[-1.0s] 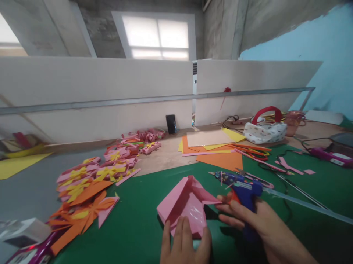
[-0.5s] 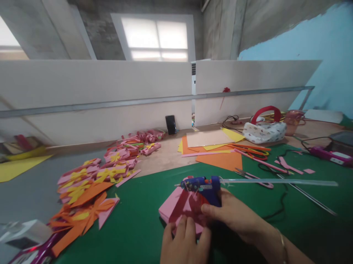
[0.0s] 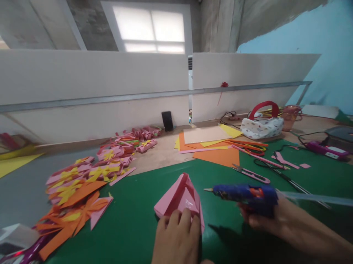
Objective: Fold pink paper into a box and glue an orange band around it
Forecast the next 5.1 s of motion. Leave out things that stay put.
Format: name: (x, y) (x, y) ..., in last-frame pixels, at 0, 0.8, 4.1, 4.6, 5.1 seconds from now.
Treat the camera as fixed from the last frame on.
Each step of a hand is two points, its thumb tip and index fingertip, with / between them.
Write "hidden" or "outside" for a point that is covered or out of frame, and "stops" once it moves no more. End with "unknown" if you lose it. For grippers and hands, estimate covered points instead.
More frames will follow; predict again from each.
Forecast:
blue hot glue gun: (249, 197) (214, 198) (194, 210) (190, 206) (185, 196)
left hand: (206, 255)/(195, 223) outside/(197, 227) unknown
right hand: (243, 218)/(238, 213) (219, 220)/(222, 215) (197, 236)/(197, 230) (190, 230)/(195, 223) (184, 216)/(193, 210)

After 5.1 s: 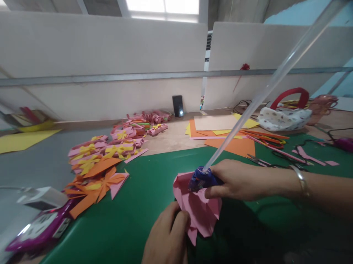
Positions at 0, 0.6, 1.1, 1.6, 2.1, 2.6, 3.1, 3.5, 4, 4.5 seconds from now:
pink folded paper box: hidden (200, 208) (200, 209) (198, 205) (200, 208) (199, 207) (201, 209) (200, 207) (200, 200) (199, 201)
blue hot glue gun: (202, 180) (202, 184) (203, 188) (213, 205) (208, 199) (213, 207) (214, 200) (218, 195) (223, 189) (235, 176)
right hand: (203, 198)/(209, 193) (203, 204)/(219, 200) (204, 209)/(220, 206) (219, 230)/(223, 220) (216, 227)/(224, 223) (220, 239)/(222, 229) (217, 224)/(218, 221) unknown

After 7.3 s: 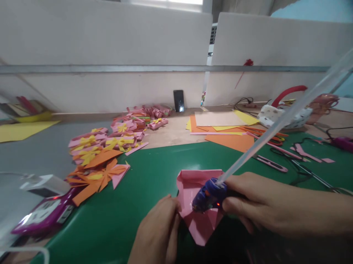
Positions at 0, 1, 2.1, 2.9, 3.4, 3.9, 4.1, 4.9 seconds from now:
pink folded paper box: (201, 203) (201, 208) (194, 183) (199, 175) stops
blue hot glue gun: (211, 194) (216, 206) (229, 204) (226, 192) (228, 191) (229, 192) (222, 187) (230, 195)
left hand: (177, 215)/(184, 216) (173, 225)/(184, 223) (184, 208)/(187, 210) (192, 195)/(195, 198) (190, 192)/(193, 197) (190, 194)/(193, 198) (190, 194)/(193, 198) (194, 198)/(191, 202)
right hand: (220, 204)/(220, 215) (229, 216)/(217, 219) (244, 216)/(235, 215) (237, 201)/(237, 213) (237, 199)/(246, 211) (237, 202)/(237, 210) (232, 196)/(236, 207) (240, 205)/(242, 215)

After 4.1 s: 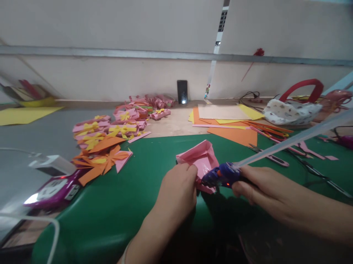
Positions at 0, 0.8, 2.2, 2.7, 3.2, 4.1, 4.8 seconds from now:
blue hot glue gun: (223, 175) (231, 182) hidden (260, 175) (239, 169) (247, 177) (298, 177)
left hand: (190, 182)/(193, 185) (194, 185)/(191, 188) (193, 197)/(203, 192) (215, 216)/(208, 197) (225, 229)/(213, 190) (219, 218)/(212, 171) (224, 211)/(208, 189)
right hand: (233, 184)/(236, 194) (241, 192)/(242, 201) unknown

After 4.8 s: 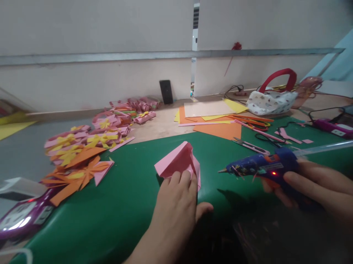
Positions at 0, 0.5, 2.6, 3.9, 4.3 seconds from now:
pink folded paper box: (179, 164) (179, 164) (177, 167) (183, 166) (194, 171)
blue hot glue gun: (270, 166) (289, 166) (288, 131) (292, 129) (292, 129)
left hand: (210, 208)/(194, 188) (203, 195)/(193, 183) (212, 203)/(195, 177) (183, 189)/(186, 173) (176, 174)/(180, 173)
right hand: (276, 172)/(285, 200) (302, 175)/(289, 179) (295, 128)/(289, 121) (335, 164)/(322, 151) unknown

